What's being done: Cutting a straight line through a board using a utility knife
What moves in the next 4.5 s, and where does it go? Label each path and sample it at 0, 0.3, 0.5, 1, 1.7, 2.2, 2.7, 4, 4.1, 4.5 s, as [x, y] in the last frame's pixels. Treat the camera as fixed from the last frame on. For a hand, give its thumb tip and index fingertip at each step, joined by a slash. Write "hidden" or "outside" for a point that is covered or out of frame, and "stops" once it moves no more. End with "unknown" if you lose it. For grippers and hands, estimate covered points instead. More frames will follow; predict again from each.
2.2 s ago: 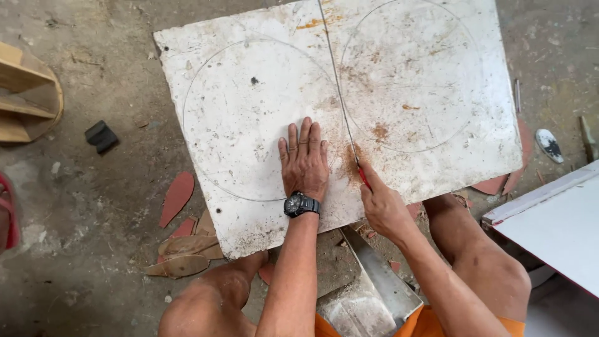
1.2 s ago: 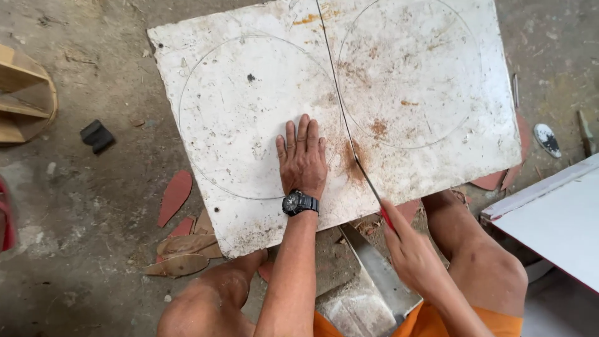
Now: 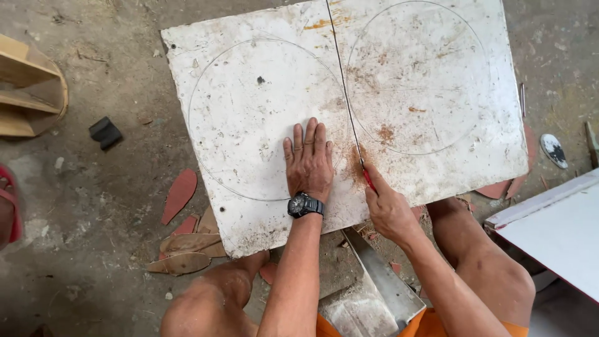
red-handled hand saw with a thin blade: [367, 176] [394, 228] [396, 233] [391, 223] [379, 199] [366, 177] [400, 238] [373, 189] [388, 218] [366, 177]
right hand: [369, 187]/[368, 161] [398, 248]/[395, 215] [399, 246]/[394, 215] [395, 249]/[391, 214] [380, 215]/[376, 187] [368, 189]/[366, 163] [405, 260]/[400, 226] [371, 214]/[367, 185] [392, 242]/[387, 210] [370, 190]/[368, 164]

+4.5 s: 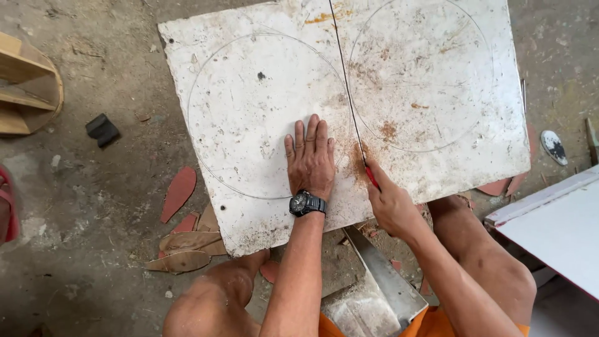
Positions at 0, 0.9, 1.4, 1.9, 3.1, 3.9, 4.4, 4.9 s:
red-handled hand saw with a thin blade: [369, 174] [366, 170] [390, 206] [396, 223] [368, 170] [366, 171] [368, 172] [391, 213]
left hand: [331, 141]/[324, 120] [331, 140]/[321, 120] [331, 138]/[322, 118] [331, 140]/[323, 119] [331, 140]/[321, 119] [330, 141]/[320, 121] [354, 228]/[349, 189] [350, 224]/[354, 189]
right hand: [373, 187]/[371, 160] [368, 181]/[364, 156] [390, 221]/[383, 189] [399, 242]/[393, 208] [370, 188]/[362, 162] [369, 184]/[366, 155] [374, 191]/[372, 163] [394, 234]/[390, 200]

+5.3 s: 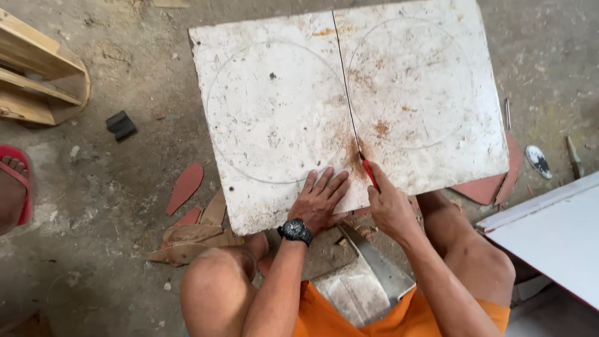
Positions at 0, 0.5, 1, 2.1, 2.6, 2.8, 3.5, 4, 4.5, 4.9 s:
red-handled hand saw with a thin blade: [368, 169] [367, 166] [399, 224] [366, 163] [395, 215] [368, 167] [373, 177] [402, 231] [366, 168] [404, 229]
right hand: [369, 191]/[365, 163] [366, 184]/[363, 158] [403, 250]/[404, 217] [365, 181]/[365, 155] [399, 240]/[400, 211] [370, 183]/[371, 158] [375, 199]/[373, 173] [403, 261]/[407, 223] [368, 189]/[366, 160] [412, 260]/[411, 227]

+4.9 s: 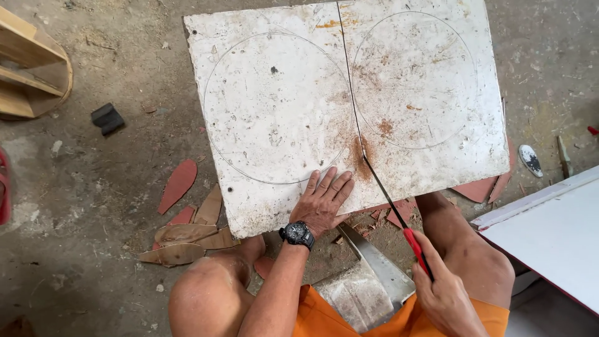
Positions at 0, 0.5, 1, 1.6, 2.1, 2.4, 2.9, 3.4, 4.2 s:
red-handled hand saw with a thin blade: [408, 233] [382, 187] [371, 166] [401, 217] [387, 197] [401, 216] [374, 168] [399, 208] [397, 212]
right hand: [416, 265]/[415, 231] [384, 210]/[385, 183] [374, 187]/[372, 159] [400, 244]/[400, 208] [390, 221]/[389, 193] [406, 241]/[402, 211] [378, 191]/[378, 166] [399, 225]/[397, 202] [397, 234]/[398, 200]

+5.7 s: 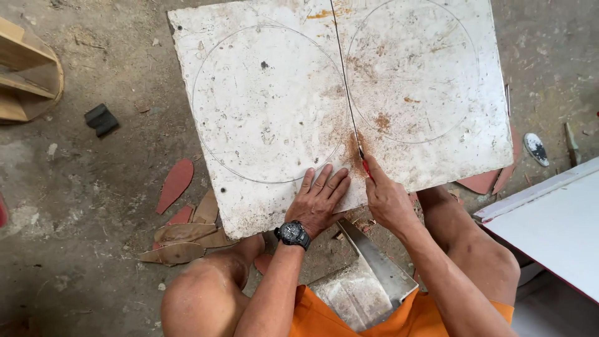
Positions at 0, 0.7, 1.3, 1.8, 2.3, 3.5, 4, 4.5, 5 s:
red-handled hand saw with a thin blade: [366, 166] [368, 169] [376, 181] [398, 221] [366, 166] [402, 228] [377, 182] [371, 174] [409, 236]
right hand: [371, 180]/[368, 154] [373, 184]/[367, 156] [378, 196]/[374, 170] [400, 243]/[395, 206] [371, 181]/[365, 154] [403, 246]/[400, 211] [375, 199]/[372, 172] [373, 188]/[372, 162] [412, 256]/[410, 224]

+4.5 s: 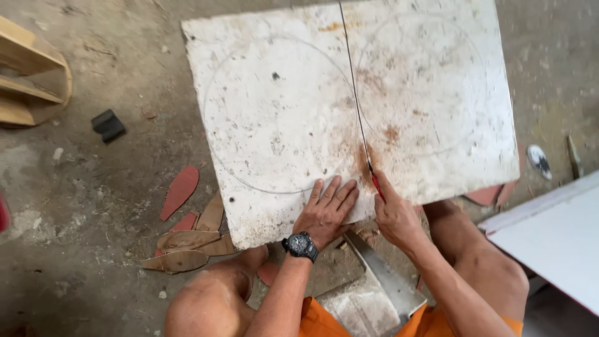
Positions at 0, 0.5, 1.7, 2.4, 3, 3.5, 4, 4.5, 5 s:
red-handled hand saw with a thin blade: [375, 181] [413, 244] [369, 171] [372, 178] [368, 170] [393, 215] [368, 170] [401, 226] [366, 166]
right hand: [378, 194]/[377, 168] [416, 265]/[414, 232] [375, 189]/[369, 165] [380, 197]/[376, 173] [372, 189]/[368, 162] [396, 233]/[392, 204] [373, 185]/[369, 158] [406, 246]/[402, 214] [367, 186]/[368, 183]

